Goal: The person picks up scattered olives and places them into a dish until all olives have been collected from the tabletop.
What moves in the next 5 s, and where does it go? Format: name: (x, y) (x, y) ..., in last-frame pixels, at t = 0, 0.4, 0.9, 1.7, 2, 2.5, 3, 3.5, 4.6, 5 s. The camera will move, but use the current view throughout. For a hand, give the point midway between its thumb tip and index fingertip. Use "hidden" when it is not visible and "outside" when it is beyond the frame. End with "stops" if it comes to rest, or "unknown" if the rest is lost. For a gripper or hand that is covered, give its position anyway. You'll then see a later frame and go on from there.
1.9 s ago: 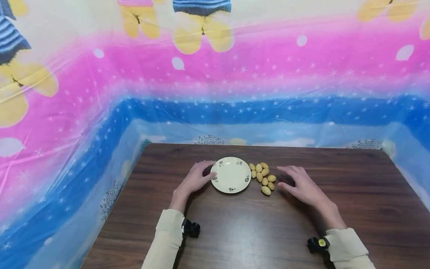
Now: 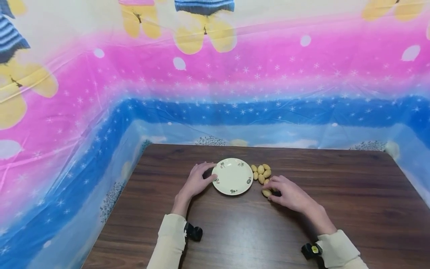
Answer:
yellow olive: (267, 193) (263, 189) (255, 180) (243, 172) (241, 173) stops
right hand: (258, 190) (255, 187) (247, 178) (236, 171) (235, 172) (239, 169) (251, 170) (259, 176) (267, 185) (266, 185)

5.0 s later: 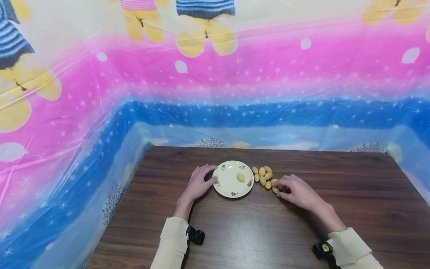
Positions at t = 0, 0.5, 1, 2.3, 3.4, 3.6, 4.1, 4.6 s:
yellow olive: (276, 191) (276, 189) (272, 188) (249, 182) (239, 185) stops
right hand: (268, 187) (267, 187) (263, 184) (242, 180) (233, 183) (233, 183) (242, 181) (250, 180)

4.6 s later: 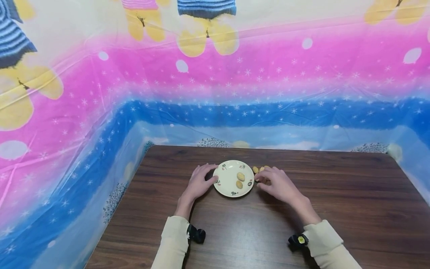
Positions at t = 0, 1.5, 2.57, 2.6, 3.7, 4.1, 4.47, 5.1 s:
yellow olive: hidden (275, 181) (262, 175) (261, 175) (248, 171) stops
right hand: (250, 179) (267, 178) (254, 173) (253, 173) (240, 169) (238, 170) (240, 168) (251, 164)

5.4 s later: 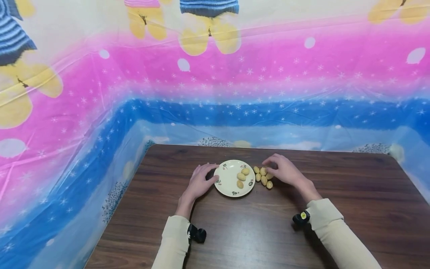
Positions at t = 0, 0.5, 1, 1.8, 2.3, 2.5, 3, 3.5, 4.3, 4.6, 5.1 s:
yellow olive: (269, 169) (269, 169) (268, 168) (266, 168) (256, 174) (251, 178) (244, 186) (240, 190) stops
right hand: (257, 165) (261, 165) (261, 164) (257, 165) (249, 171) (244, 175) (238, 182) (235, 186) (248, 178) (253, 176) (259, 172)

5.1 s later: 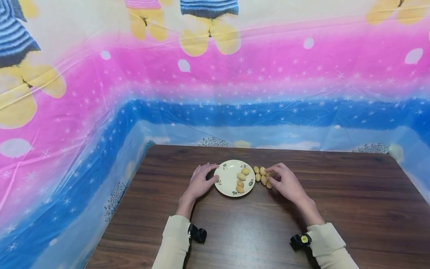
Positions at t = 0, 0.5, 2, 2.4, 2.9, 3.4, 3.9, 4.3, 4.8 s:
yellow olive: (269, 175) (269, 175) (258, 175) (245, 174) (236, 173) (232, 176) stops
right hand: (259, 172) (262, 171) (251, 173) (240, 173) (231, 171) (227, 173) (233, 169) (242, 165) (252, 165)

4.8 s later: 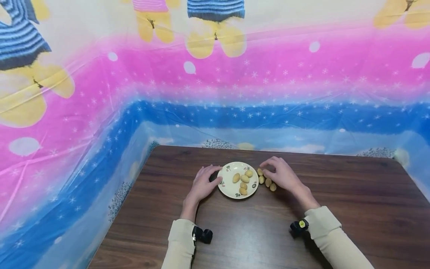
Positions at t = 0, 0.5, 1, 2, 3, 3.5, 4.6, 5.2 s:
yellow olive: hidden (266, 173) (266, 173) (258, 169) (242, 169) stops
right hand: (255, 167) (258, 168) (258, 169) (251, 166) (234, 166) (239, 164) (251, 167) (252, 168)

